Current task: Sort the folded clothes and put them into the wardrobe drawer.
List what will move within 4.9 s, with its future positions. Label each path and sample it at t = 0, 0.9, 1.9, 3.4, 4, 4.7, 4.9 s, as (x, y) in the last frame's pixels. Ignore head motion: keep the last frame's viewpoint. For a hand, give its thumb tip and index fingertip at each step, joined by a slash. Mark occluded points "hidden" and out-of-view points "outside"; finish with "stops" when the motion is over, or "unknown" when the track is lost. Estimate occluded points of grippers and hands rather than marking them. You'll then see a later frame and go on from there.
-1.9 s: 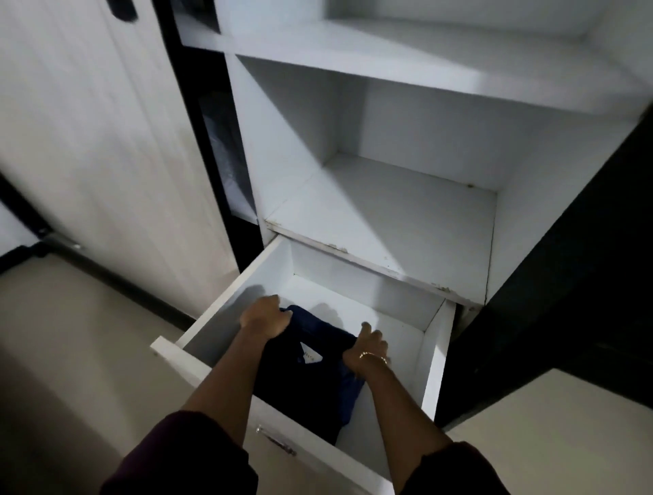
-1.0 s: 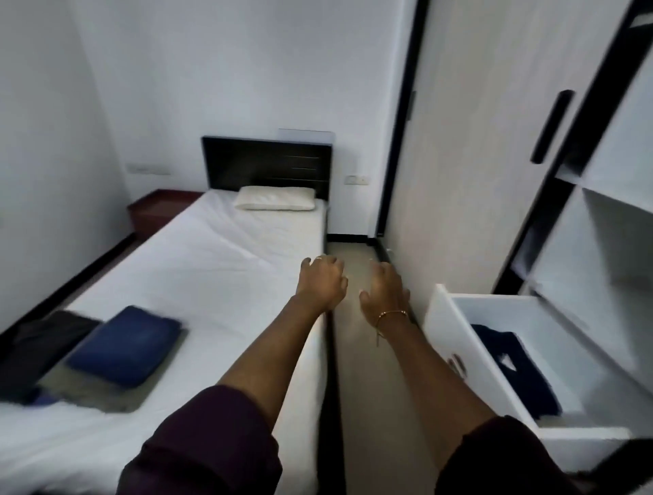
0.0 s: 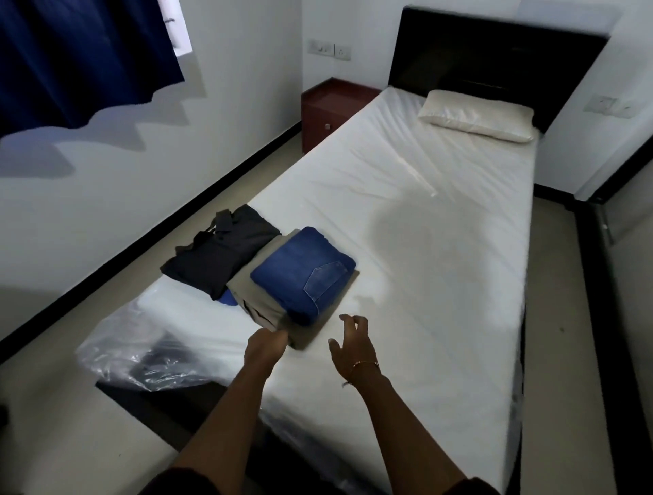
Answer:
folded jeans and khaki trousers stack: (299, 280) (298, 282) (330, 334) outside outside outside (606, 488)
left hand: (282, 333)/(274, 340) (290, 300)/(284, 305) (301, 312)/(303, 322) outside outside outside/(630, 454) (528, 412)/(511, 413)
right hand: (330, 338)/(341, 315) (346, 300)/(352, 302) (387, 329)/(378, 339) unknown

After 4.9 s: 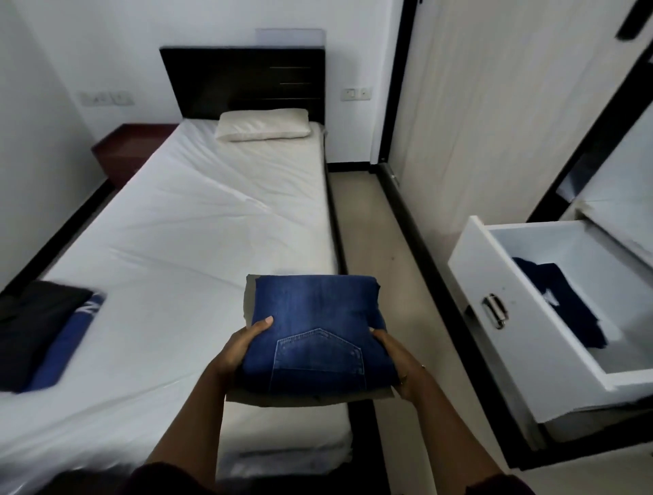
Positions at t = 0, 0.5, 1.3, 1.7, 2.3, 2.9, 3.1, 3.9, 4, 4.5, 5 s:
folded jeans and khaki trousers stack: (316, 337) (251, 382) (236, 388) stops
white drawer with metal handle: (551, 311) (551, 311) (551, 311) (551, 311) (536, 308) (577, 303) (584, 307) (602, 300) (605, 301) (606, 306) (606, 306)
white drawer with metal handle: hidden (527, 357) (527, 357) (527, 357) (527, 357) (527, 357) (527, 357) (527, 357) (527, 357) (527, 357) (540, 362)
left hand: (270, 319)/(277, 328) (213, 372)/(216, 376) (252, 360)/(235, 339) (397, 323)/(397, 288) (511, 338)/(540, 302) (581, 344)/(613, 311) (593, 340)/(630, 308) outside (647, 340)/outside (520, 346)/(545, 333) (521, 351)/(547, 336)
right hand: (363, 329)/(352, 333) (286, 374)/(288, 374) (296, 363)/(306, 339) (427, 373)/(437, 337) (513, 393)/(539, 348) (622, 336)/outside (629, 345)/outside (645, 353)/outside (642, 358)/outside (548, 357)/(565, 335) (518, 355)/(540, 343)

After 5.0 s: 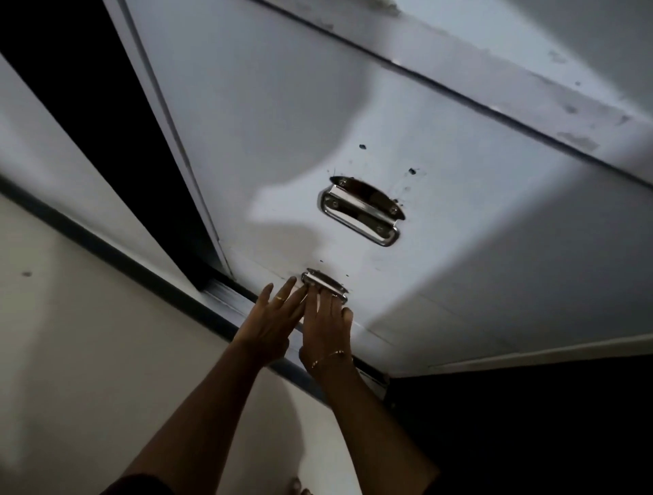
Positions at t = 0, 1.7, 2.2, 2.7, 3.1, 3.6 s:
white drawer with metal handle: (324, 285) (303, 380) (254, 362) stops
left hand: (295, 339)/(312, 285) outside/(198, 480) unknown
right hand: (295, 350)/(310, 300) outside unknown

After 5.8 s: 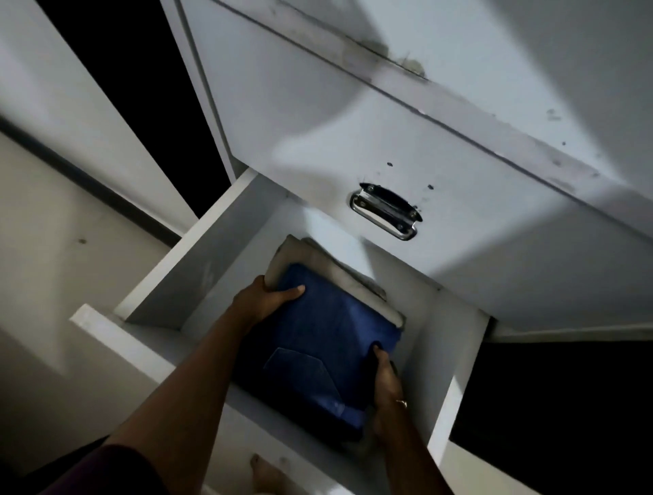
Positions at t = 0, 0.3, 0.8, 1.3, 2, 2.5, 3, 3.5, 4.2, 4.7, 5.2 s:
folded jeans and khaki trousers stack: (318, 342) (318, 353) (319, 390) (319, 390) hidden hidden hidden hidden hidden hidden hidden
white drawer with metal handle: (296, 347) (296, 347) (296, 347) (307, 289) (335, 267) (342, 262) (353, 265) stops
white drawer with metal handle: hidden hidden hidden hidden hidden hidden (334, 295) (331, 291) (329, 299) (313, 331) (293, 370)
left hand: (307, 284)/(267, 280) (304, 325)/(273, 286) (332, 457)/(317, 387) (394, 382)/(373, 305) (401, 357)/(391, 287) (376, 338)/(394, 278) (307, 338)/(325, 306) (312, 320)/(332, 290) (317, 340)/(327, 309) unknown
right hand: (367, 344)/(363, 353) (351, 366)/(386, 354) (305, 490)/(339, 435) (368, 381)/(394, 340) (414, 324)/(457, 289) (395, 345)/(427, 296) (330, 351)/(331, 317) (324, 327)/(330, 294) (306, 338)/(319, 309) unknown

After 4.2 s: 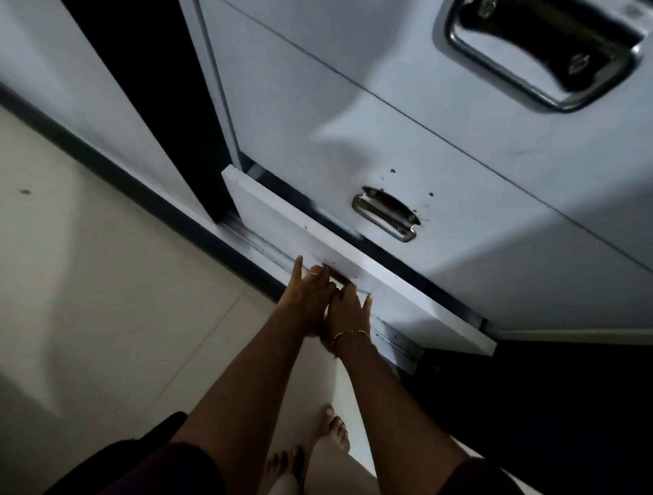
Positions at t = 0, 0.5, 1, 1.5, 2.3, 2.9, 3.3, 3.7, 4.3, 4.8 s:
white drawer with metal handle: (342, 276) (320, 317) (292, 372) stops

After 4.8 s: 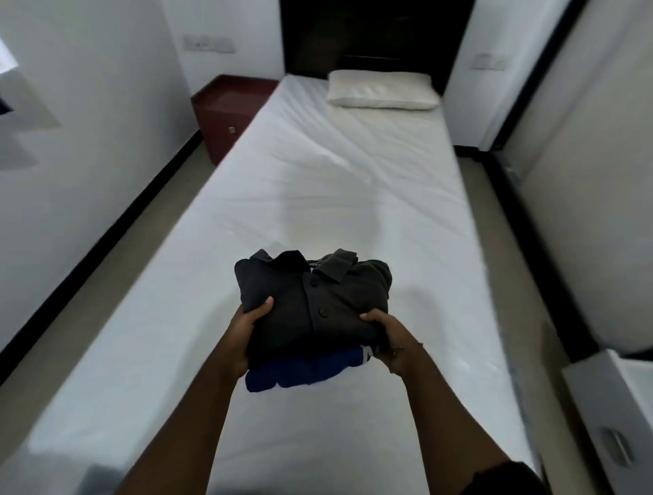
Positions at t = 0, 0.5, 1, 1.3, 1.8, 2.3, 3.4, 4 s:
folded charcoal polo and blue shirt stack: (313, 316) outside outside outside outside outside outside hidden
white drawer with metal handle: (615, 434) (615, 434) (615, 434) (615, 434) (615, 434) (615, 434) (621, 458) (647, 466)
left hand: (286, 296)/(288, 292) outside/(632, 379) outside outside outside outside outside outside
right hand: (364, 322)/(361, 320) outside outside outside outside outside outside outside

